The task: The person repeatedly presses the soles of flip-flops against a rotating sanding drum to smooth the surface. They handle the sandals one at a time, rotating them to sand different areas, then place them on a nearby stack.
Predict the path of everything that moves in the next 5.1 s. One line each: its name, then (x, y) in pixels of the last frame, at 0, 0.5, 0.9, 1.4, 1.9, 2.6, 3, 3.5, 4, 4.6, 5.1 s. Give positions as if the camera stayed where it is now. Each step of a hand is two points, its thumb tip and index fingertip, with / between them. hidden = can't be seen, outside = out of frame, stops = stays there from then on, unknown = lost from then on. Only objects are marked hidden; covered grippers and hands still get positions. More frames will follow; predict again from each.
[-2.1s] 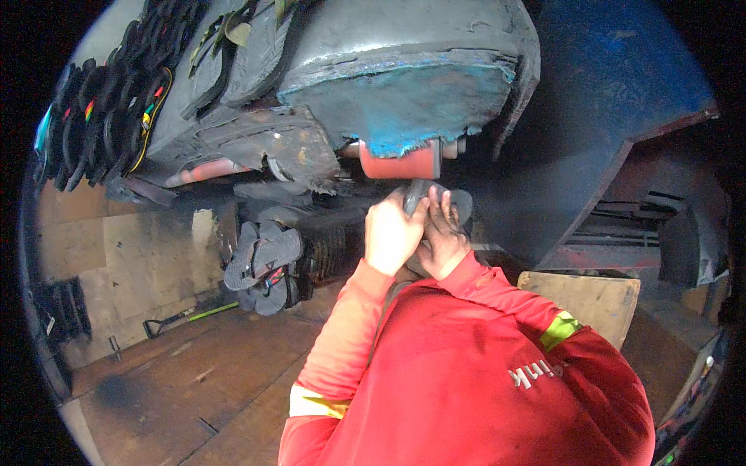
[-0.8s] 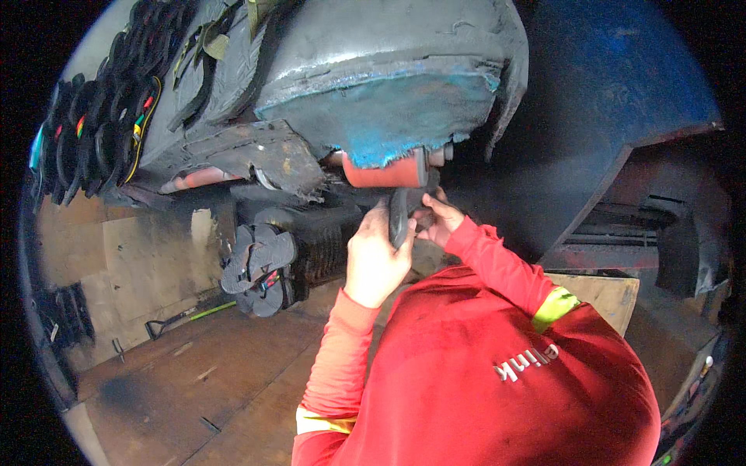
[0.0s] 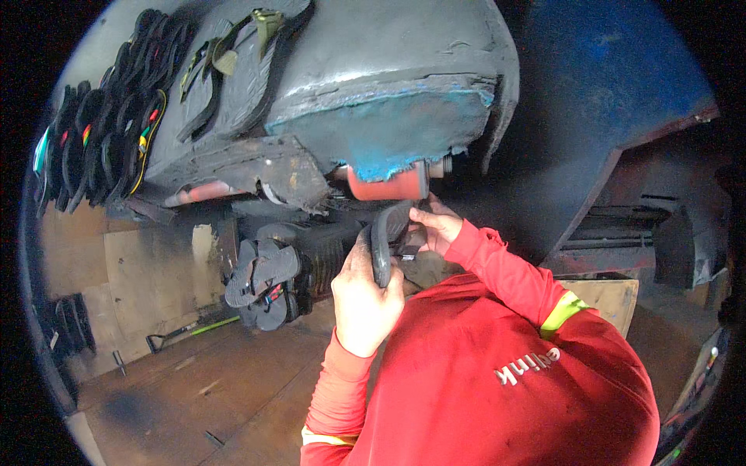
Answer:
black flip-flop with wide dark strap: (390, 231) (389, 236) (387, 264) (394, 253) (398, 264) (401, 276) (402, 273) (401, 273) (412, 269) (415, 269) (409, 249)
left hand: (387, 263)/(369, 228) (386, 278)/(368, 243) (386, 306)/(367, 273) (389, 307)/(367, 268) (401, 321)/(380, 279) (414, 255)/(408, 218) (416, 238)/(417, 213) (413, 268)/(401, 220) (421, 229)/(418, 208) (424, 226)/(416, 203) (410, 224)/(403, 206)
right hand: (409, 212)/(404, 194) (410, 218)/(411, 193) (413, 233)/(419, 200) (416, 226)/(407, 204) (418, 251)/(444, 191) (414, 276)/(429, 202) (415, 252)/(416, 199) (405, 288)/(425, 204) (410, 255)/(409, 203) (412, 257)/(411, 200) (403, 275)/(403, 217)

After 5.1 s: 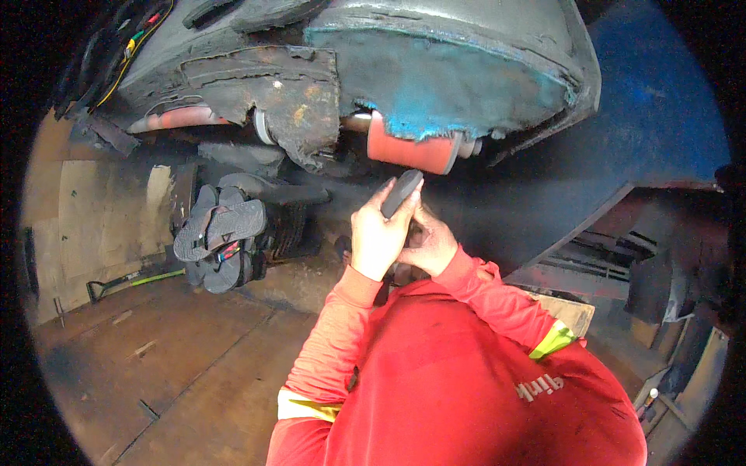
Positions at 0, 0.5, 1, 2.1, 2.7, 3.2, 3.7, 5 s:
black flip-flop with wide dark strap: (399, 227) (421, 215) (416, 219) (416, 205) (410, 207) (423, 199) (414, 195) (422, 193)
left hand: (409, 201)/(402, 179) (432, 178)/(414, 183) (427, 206)/(416, 187) (425, 205)/(418, 191) (423, 193)/(399, 202) (430, 201)/(413, 203) (428, 194)/(402, 202) (429, 205)/(406, 200)
right hand: (386, 255)/(398, 191) (417, 233)/(409, 188) (416, 238)/(413, 201) (419, 233)/(417, 204) (396, 253)/(399, 206) (408, 233)/(408, 201) (411, 237)/(408, 205) (416, 225)/(412, 203)

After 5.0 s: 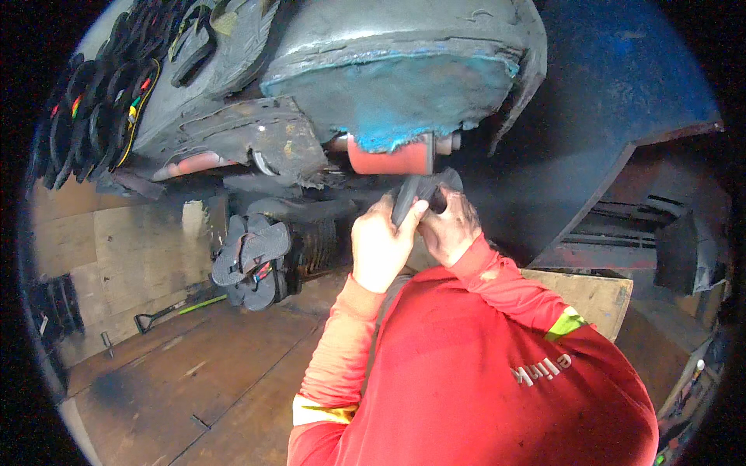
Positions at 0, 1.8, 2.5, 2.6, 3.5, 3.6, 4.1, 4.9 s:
black flip-flop with wide dark strap: (422, 195) (409, 206) (382, 252) (386, 247) (389, 243) (390, 249) (398, 241) (394, 247)
left hand: (424, 205)/(405, 204) (409, 203)/(391, 204) (362, 295)/(345, 273) (373, 282)/(358, 258) (372, 290)/(364, 265) (369, 305)/(358, 279) (380, 297)/(363, 263) (413, 239)/(397, 194)
right hand: (425, 225)/(416, 204) (430, 191)/(411, 191) (409, 224)/(413, 186) (412, 210)/(398, 197) (416, 200)/(407, 183) (419, 206)/(411, 182) (423, 202)/(417, 180) (409, 205)/(400, 183)

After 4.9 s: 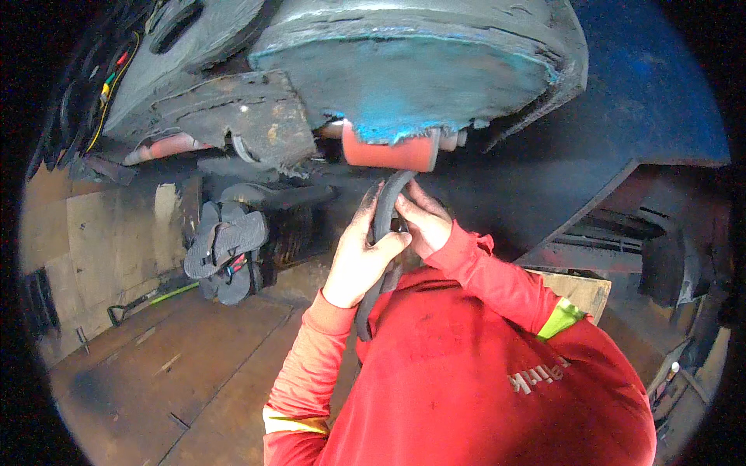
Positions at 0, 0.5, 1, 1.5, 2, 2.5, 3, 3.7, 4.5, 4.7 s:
black flip-flop with wide dark strap: (382, 245) (402, 240) (403, 240) (410, 241) (391, 239) (415, 226) (400, 227) stops
left hand: (405, 238)/(388, 187) (418, 220)/(416, 183) (424, 212)/(425, 183) (418, 238)/(407, 192) (398, 226)/(386, 186) (416, 211)/(408, 171) (403, 240)/(392, 194) (414, 246)/(398, 201) (406, 199)/(387, 212) (403, 211)/(383, 223)
right hand: (400, 200)/(391, 175) (422, 182)/(405, 170) (423, 172)/(404, 171) (416, 193)/(405, 170) (396, 200)/(387, 173) (424, 182)/(410, 176) (399, 210)/(401, 170) (406, 228)/(419, 178) (394, 259)/(391, 204) (392, 265)/(393, 202)

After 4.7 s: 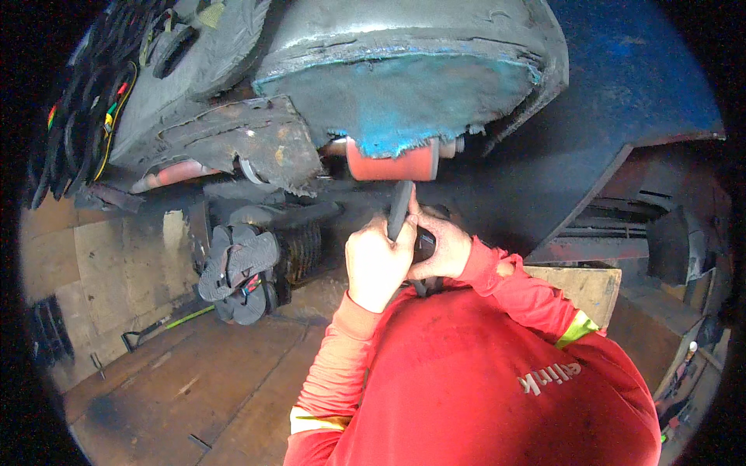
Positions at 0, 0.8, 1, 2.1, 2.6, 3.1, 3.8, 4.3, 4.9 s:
black flip-flop with wide dark strap: (410, 231) (396, 215) (398, 214) (407, 217) (408, 211) (416, 209) (413, 211) (409, 224) (321, 183)
left hand: (410, 220)/(392, 233) (412, 207)/(390, 214) (413, 205)/(389, 219) (418, 202)/(395, 216) (426, 206)/(404, 206) (424, 212)/(404, 214) (425, 195)/(403, 206) (373, 254)/(367, 241) (341, 325)/(284, 260)
right hand: (403, 273)/(399, 212) (390, 252)/(395, 203) (389, 264)/(389, 211) (398, 270)/(396, 217) (404, 245)/(406, 202) (407, 244)/(407, 202) (403, 260)/(405, 214) (408, 292)/(386, 281) (345, 228)/(318, 188)

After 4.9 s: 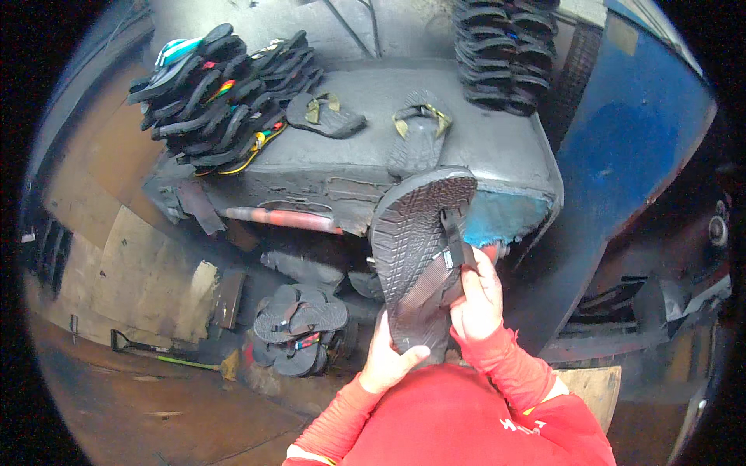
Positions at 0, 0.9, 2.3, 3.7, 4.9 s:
black flip-flop with wide dark strap: (420, 262) (547, 222) (407, 106) (358, 103) (358, 103)
black flip-flop with olive straps: (325, 115) (324, 112) (364, 141) stops
black flip-flop with thin straps: (301, 319) (301, 319) (301, 319) (408, 326) (468, 295)
left hand: (430, 348)/(398, 297) (361, 137)/(345, 124) (346, 174)/(362, 155) (405, 321)/(392, 316) (473, 291)/(466, 289)
right hand: (461, 269)/(455, 243) (619, 255)/(625, 238) (463, 98)/(466, 87) (407, 361)/(410, 309) (450, 322)/(464, 287)

